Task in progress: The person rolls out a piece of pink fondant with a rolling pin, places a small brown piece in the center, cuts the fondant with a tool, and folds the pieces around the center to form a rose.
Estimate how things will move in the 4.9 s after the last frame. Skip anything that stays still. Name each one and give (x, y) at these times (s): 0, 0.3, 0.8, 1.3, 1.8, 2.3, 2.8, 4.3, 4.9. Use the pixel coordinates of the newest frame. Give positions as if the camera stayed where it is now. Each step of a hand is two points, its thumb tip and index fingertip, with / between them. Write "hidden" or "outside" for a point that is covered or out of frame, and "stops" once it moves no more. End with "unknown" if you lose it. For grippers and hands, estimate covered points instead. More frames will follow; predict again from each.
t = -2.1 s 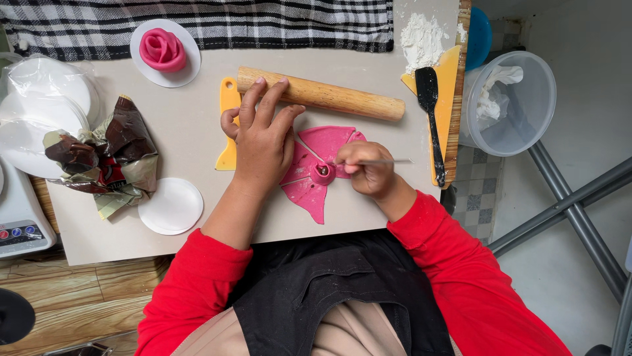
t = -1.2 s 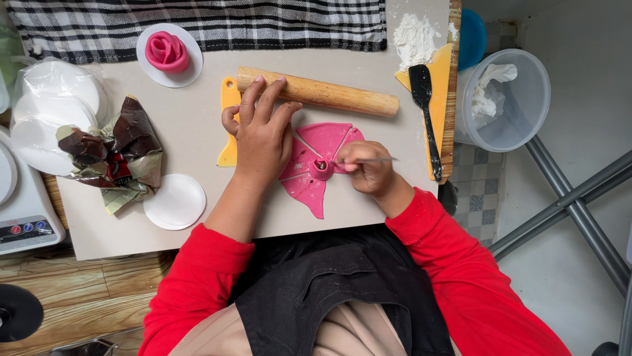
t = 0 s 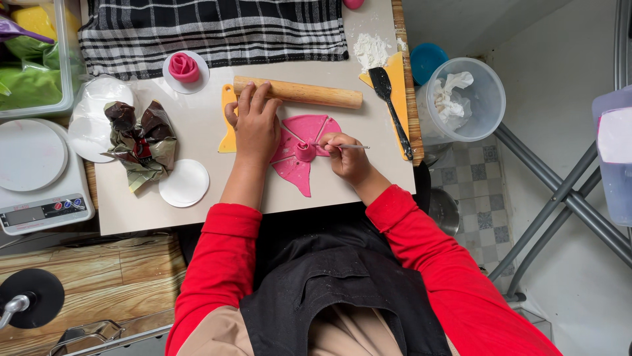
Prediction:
thin metal stick tool: (343, 146) (343, 145) (342, 149) (340, 153) (344, 159) (360, 156) (342, 156) (331, 170) (330, 171)
right hand: (325, 146)/(328, 144) (328, 146)/(329, 144) (328, 150)/(327, 146) (325, 153)/(324, 151) (326, 159)/(324, 153) (345, 159)/(344, 154) (333, 156)/(332, 155) (318, 169)/(318, 168) (314, 167)/(314, 169)

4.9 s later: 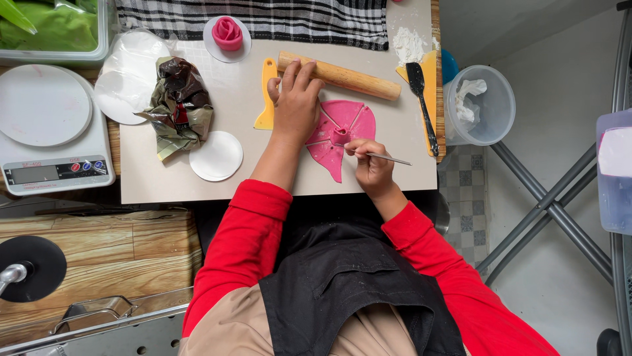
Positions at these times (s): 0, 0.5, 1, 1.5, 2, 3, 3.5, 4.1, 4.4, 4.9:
thin metal stick tool: (376, 155) (364, 150) (370, 150) (357, 124) (355, 129) (361, 132) (356, 129) (372, 124) (353, 123) (363, 115)
right hand: (361, 150)/(360, 152) (353, 147)/(350, 148) (357, 149)/(357, 148) (340, 133)/(347, 133) (344, 133)/(339, 136) (348, 132)/(345, 132) (340, 129)/(339, 129) (356, 126)/(359, 123) (341, 127)/(342, 126) (343, 119)/(351, 119)

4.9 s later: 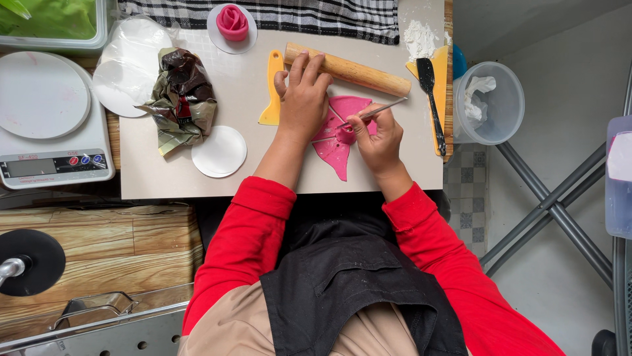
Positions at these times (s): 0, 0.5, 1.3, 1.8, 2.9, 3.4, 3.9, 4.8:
thin metal stick tool: (373, 113) (368, 110) (401, 142) (363, 184) (362, 180) (369, 184) stops
right hand: (352, 117)/(361, 116) (345, 115)/(357, 120) (401, 151)/(382, 147) (356, 188)/(350, 182) (353, 181)/(355, 179) (361, 185)/(355, 174) (365, 179)/(359, 171) (367, 178)/(360, 173)

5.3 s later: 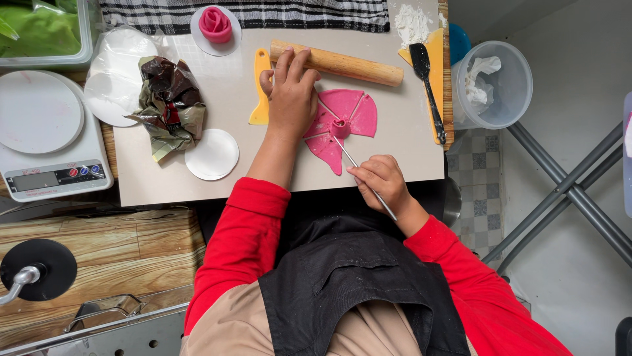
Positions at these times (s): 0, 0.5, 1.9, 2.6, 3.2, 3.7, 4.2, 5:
thin metal stick tool: (365, 178) (361, 177) (366, 169) (419, 138) (457, 130) (460, 132) (457, 128) (454, 126)
left hand: (308, 89)/(315, 83) (307, 87)/(316, 82) (307, 89)/(316, 83) (321, 105)/(331, 101) (333, 154)/(329, 144) (338, 157)/(331, 140) (336, 153)/(332, 133) (335, 153)/(328, 133)
right hand: (358, 175)/(350, 168) (354, 173)/(346, 168) (358, 167)/(351, 160) (406, 136)/(397, 125) (431, 120)/(422, 111) stops

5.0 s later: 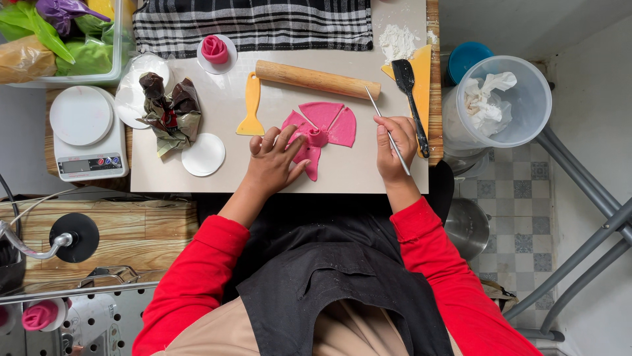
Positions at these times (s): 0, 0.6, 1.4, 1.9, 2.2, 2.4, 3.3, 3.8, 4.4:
pink fondant sheet with rolled center: (318, 136) (318, 136) (318, 136) (318, 136) (318, 136) (304, 143) stops
thin metal stick tool: (387, 131) (391, 126) (372, 116) (368, 95) stops
left hand: (307, 159)/(301, 141) (305, 156)/(297, 139) (292, 150)/(284, 140) (280, 143)/(278, 137) (275, 141)/(270, 129) (280, 137)/(272, 122) (286, 122)/(286, 123) (292, 131)/(286, 125) (290, 130)/(287, 127)
right hand: (383, 125)/(374, 119) (385, 122)/(380, 113) (382, 119)/(369, 110) (322, 108)/(318, 100) (293, 117)/(290, 108) (294, 115)/(295, 109) (290, 129)/(289, 119) (290, 123)/(292, 119) (291, 123)/(295, 124)

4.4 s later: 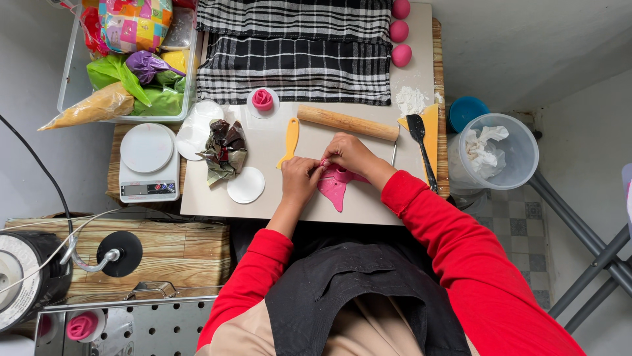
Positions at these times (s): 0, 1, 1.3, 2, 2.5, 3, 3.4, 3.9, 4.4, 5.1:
pink fondant sheet with rolled center: (334, 180) (334, 179) (334, 180) (333, 178) (336, 177) (342, 175) (343, 174) (345, 173) stops
small yellow scraper with handle: (290, 143) (290, 143) (290, 143) (290, 143) (290, 143) (293, 151) (293, 157) (292, 157) (295, 158) (297, 160)
left hand: (323, 168)/(321, 166) (322, 166)/(321, 165) (323, 166)/(321, 165) (321, 166)/(320, 164) (323, 167)/(320, 162) (328, 171)/(327, 166) (333, 175)/(332, 169) (336, 177)/(334, 169) (336, 179)/(334, 177) (338, 179)/(337, 173)
right hand: (323, 162)/(326, 163) (322, 159)/(326, 159) (320, 165)/(319, 157) (324, 165)/(322, 160) (324, 160)/(325, 158) (333, 153)/(334, 152) (339, 158)/(339, 157) (344, 162)/(343, 161) stops

